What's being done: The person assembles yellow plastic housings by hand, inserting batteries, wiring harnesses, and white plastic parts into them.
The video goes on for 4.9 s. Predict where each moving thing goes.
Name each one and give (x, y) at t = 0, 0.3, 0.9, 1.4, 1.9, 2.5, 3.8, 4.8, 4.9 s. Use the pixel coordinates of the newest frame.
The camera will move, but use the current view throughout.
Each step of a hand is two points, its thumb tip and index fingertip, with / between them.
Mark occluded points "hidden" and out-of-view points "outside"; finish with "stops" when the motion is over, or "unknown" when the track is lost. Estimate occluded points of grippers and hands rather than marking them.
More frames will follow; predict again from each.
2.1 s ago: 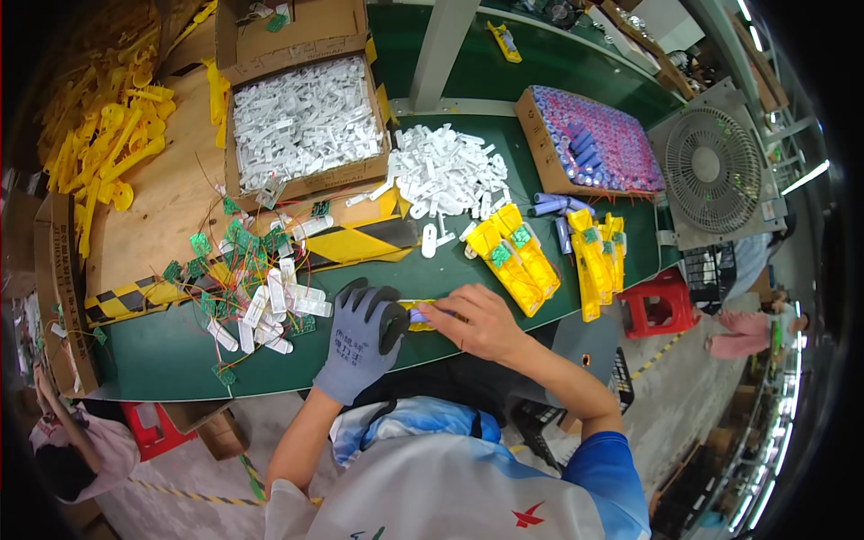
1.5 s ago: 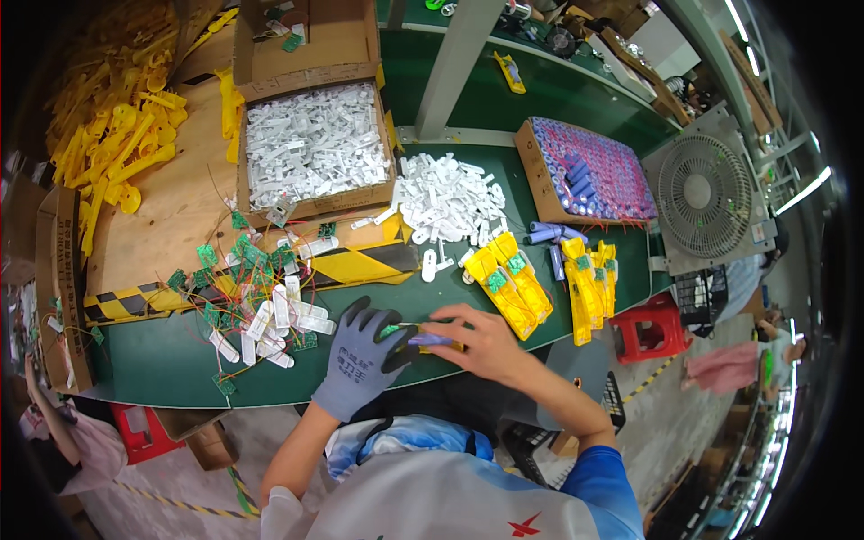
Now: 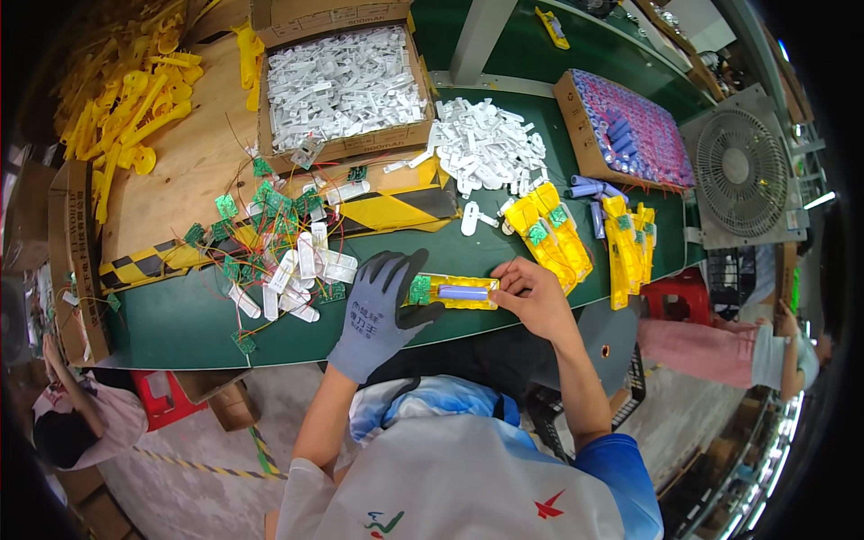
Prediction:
yellow plastic housing with circuit board: (445, 292) (442, 290) (547, 170) (497, 20) (537, 35) stops
purple battery with wires: (462, 292) (461, 291) (572, 185) (500, 23) (514, 27) (535, 33) stops
yellow plastic housing with circuit board: (544, 247) (544, 247) (544, 247) (544, 247) (544, 247) (522, 293) (494, 298) (480, 289) (481, 289)
small white plastic strip: hidden hidden hidden hidden hidden hidden (501, 208) (506, 217) (514, 239)
left hand: (432, 307)/(422, 255) (388, 290)/(390, 248) (410, 307)/(413, 276) (398, 306)/(402, 278) (509, 295)/(539, 257) (491, 309)/(503, 286) (470, 313)/(474, 293) (458, 305)/(463, 283) (457, 303)/(458, 289)
right hand: (492, 294)/(492, 278) (486, 309)/(481, 279) (575, 219)/(589, 186) (495, 36)/(512, 36) (580, 48)/(578, 40) outside (500, 316)/(508, 282) (513, 220)/(520, 217) (525, 240)/(529, 235)

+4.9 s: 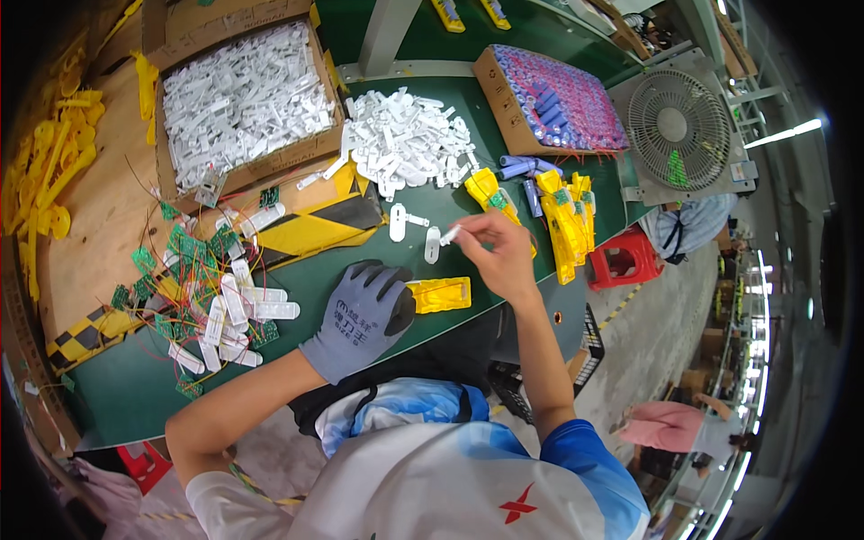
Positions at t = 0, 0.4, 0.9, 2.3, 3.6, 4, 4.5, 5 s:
yellow plastic housing with circuit board: (424, 297) (425, 297) (425, 294) (431, 294) (412, 292) (417, 291) (414, 292) (405, 295)
small white plastic strip: (450, 235) (468, 297) (469, 284) (461, 287) (452, 285) (452, 285) (452, 285) hidden
purple battery with wires: hidden hidden hidden hidden hidden (509, 167) (497, 240) (421, 293)
right hand: (460, 234)/(464, 228) (476, 290)/(478, 283) (467, 294)/(464, 276) (458, 306)/(464, 285) (522, 218)/(530, 210) (512, 175)/(507, 163) (496, 243)/(510, 224) (425, 302)/(423, 284)

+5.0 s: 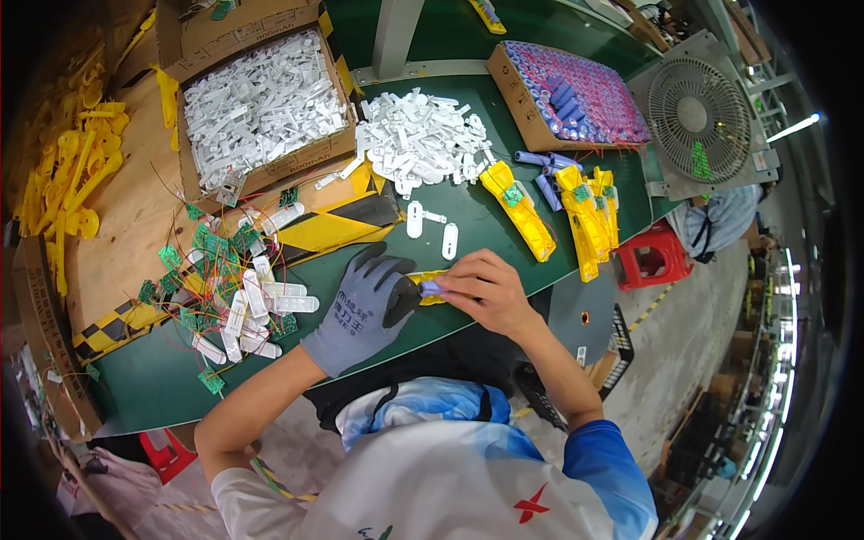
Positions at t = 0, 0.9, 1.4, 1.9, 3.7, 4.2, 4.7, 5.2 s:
yellow plastic housing with circuit board: (420, 289) (461, 241) (431, 90) (414, 24) (464, 8) stops
purple battery with wires: (437, 288) (492, 249) hidden hidden (466, 7) stops
yellow plastic housing with circuit board: (518, 211) (518, 211) (518, 211) (518, 211) (413, 273) (430, 279) (450, 284) (457, 283)
small white plastic strip: hidden hidden hidden hidden (509, 168) (493, 170) (495, 219) (490, 282)
left hand: (407, 307)/(410, 281) (410, 315)/(396, 261) (420, 331)/(429, 298) (409, 329)/(412, 296) (410, 293)/(418, 279) (420, 294)/(424, 282) (429, 304)/(432, 277) (432, 303)/(435, 278)
right hand: (444, 298)/(441, 279) (496, 269)/(503, 237) outside (427, 25)/(441, 10) (485, 263)/(484, 239) (501, 170)/(504, 172) (504, 212)/(508, 210) (488, 270)/(495, 267)

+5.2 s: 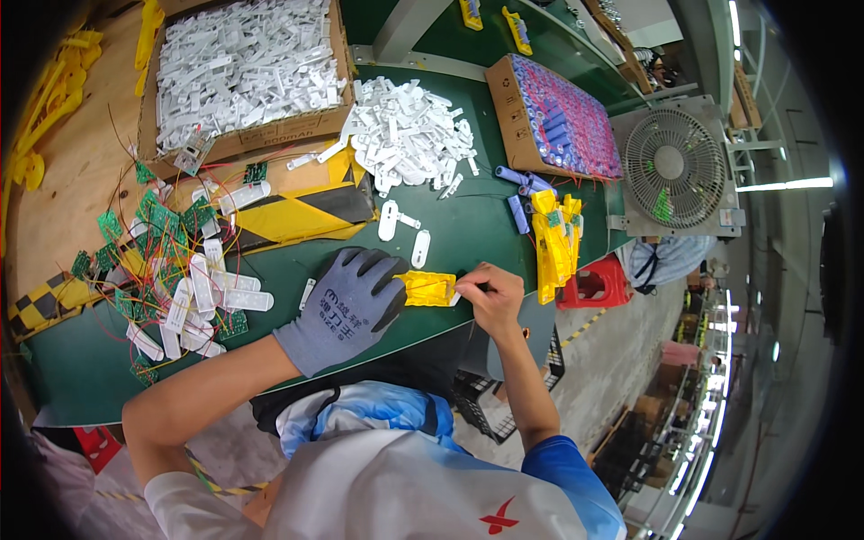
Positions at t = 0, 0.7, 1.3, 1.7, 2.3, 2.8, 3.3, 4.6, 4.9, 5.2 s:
yellow plastic housing with circuit board: (412, 289) (413, 289) (411, 291) (412, 291) (403, 288) (399, 295) (393, 290) hidden (471, 1) (471, 1)
purple battery with wires: (518, 215) (518, 215) (505, 219) (434, 290) (422, 289) (414, 295) (394, 291) hidden hidden (478, 2)
left hand: (392, 311)/(400, 286) (389, 310)/(398, 287) (388, 308)/(395, 287) (390, 308)/(399, 285) (380, 306)/(388, 281) (373, 307)/(381, 288) (340, 306)/(356, 271) (390, 357)/(403, 324) (389, 341)/(399, 307) (385, 324)/(397, 297)
right hand: (451, 283)/(459, 280) (449, 285)/(450, 271) (508, 225)/(515, 202) (436, 297)/(449, 283) (418, 299)/(424, 280) (418, 304)/(412, 289) (401, 310)/(393, 290) (443, 14)/(482, 1) (468, 84)/(483, 69) (540, 220)/(551, 214)

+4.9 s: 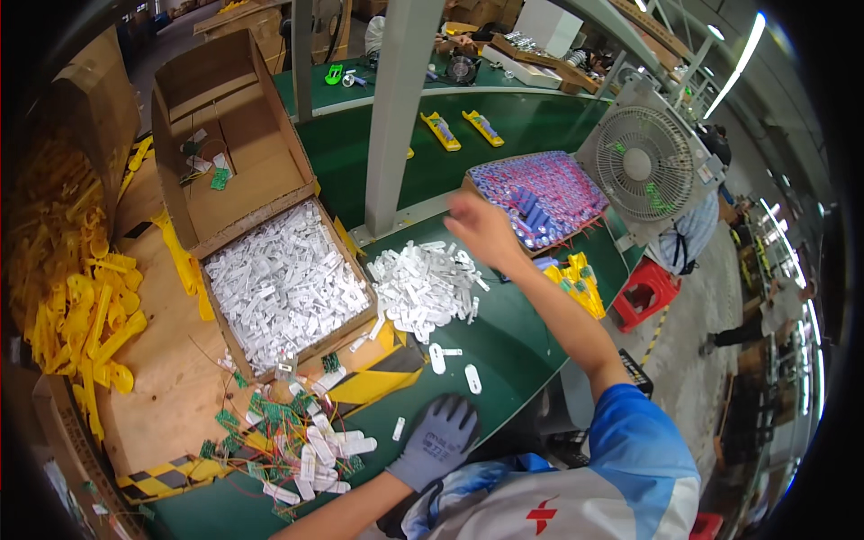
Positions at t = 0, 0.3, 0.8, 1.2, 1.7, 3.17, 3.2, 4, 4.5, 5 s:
yellow plastic housing with circuit board: (570, 290) (570, 305) (584, 304) (488, 415) (485, 414) (469, 412) (469, 412) (466, 412) stops
purple battery with wires: hidden hidden hidden (550, 267) (550, 267) (550, 267) (550, 267) (531, 264) (483, 399) (480, 408)
left hand: (473, 439)/(471, 412) (464, 429)/(466, 406) (455, 424)/(461, 401) (464, 431)/(467, 400) (460, 430)/(463, 403) (442, 427)/(441, 416) (441, 426)/(440, 416) (444, 424)/(441, 417) (449, 425)/(449, 410) (447, 428)/(445, 410)
right hand: (448, 222)/(453, 200) (554, 293)/(561, 282) (566, 305)/(581, 284) (470, 421)/(466, 375) (482, 424)/(482, 377) (476, 421)/(475, 391) (476, 420)/(475, 391) (533, 269)/(530, 263) (491, 398)/(494, 384) (479, 414)/(473, 404)

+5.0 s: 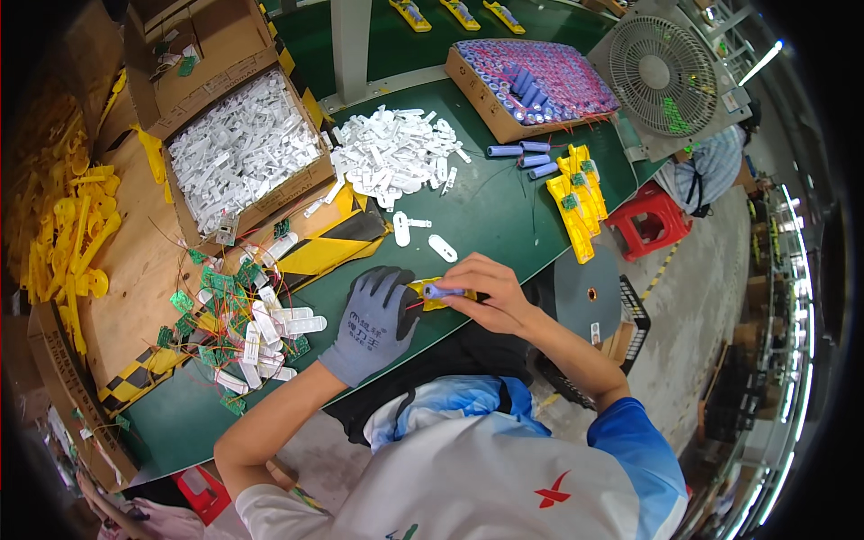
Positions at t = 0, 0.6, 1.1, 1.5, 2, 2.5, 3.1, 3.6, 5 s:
purple battery with wires: (447, 290) (438, 295) (474, 275) (461, 293) (435, 297) (436, 297) stops
small white plastic strip: hidden hidden hidden hidden hidden hidden hidden (450, 127) (471, 285)
left hand: (413, 314)/(410, 291) (413, 316)/(410, 288) (411, 308)/(408, 295) (409, 311)/(407, 296) (409, 321)/(411, 293) (416, 332)/(415, 285) (417, 317)/(418, 293) (419, 314)/(417, 292) (420, 311)/(418, 289)
right hand: (448, 300)/(440, 285) (452, 301)/(447, 288) (484, 285)/(481, 260) (469, 305)/(466, 284) (446, 305)/(438, 294) (445, 305)/(434, 296) (448, 307)/(439, 293) (452, 127)/(453, 121) (475, 294)/(484, 289)

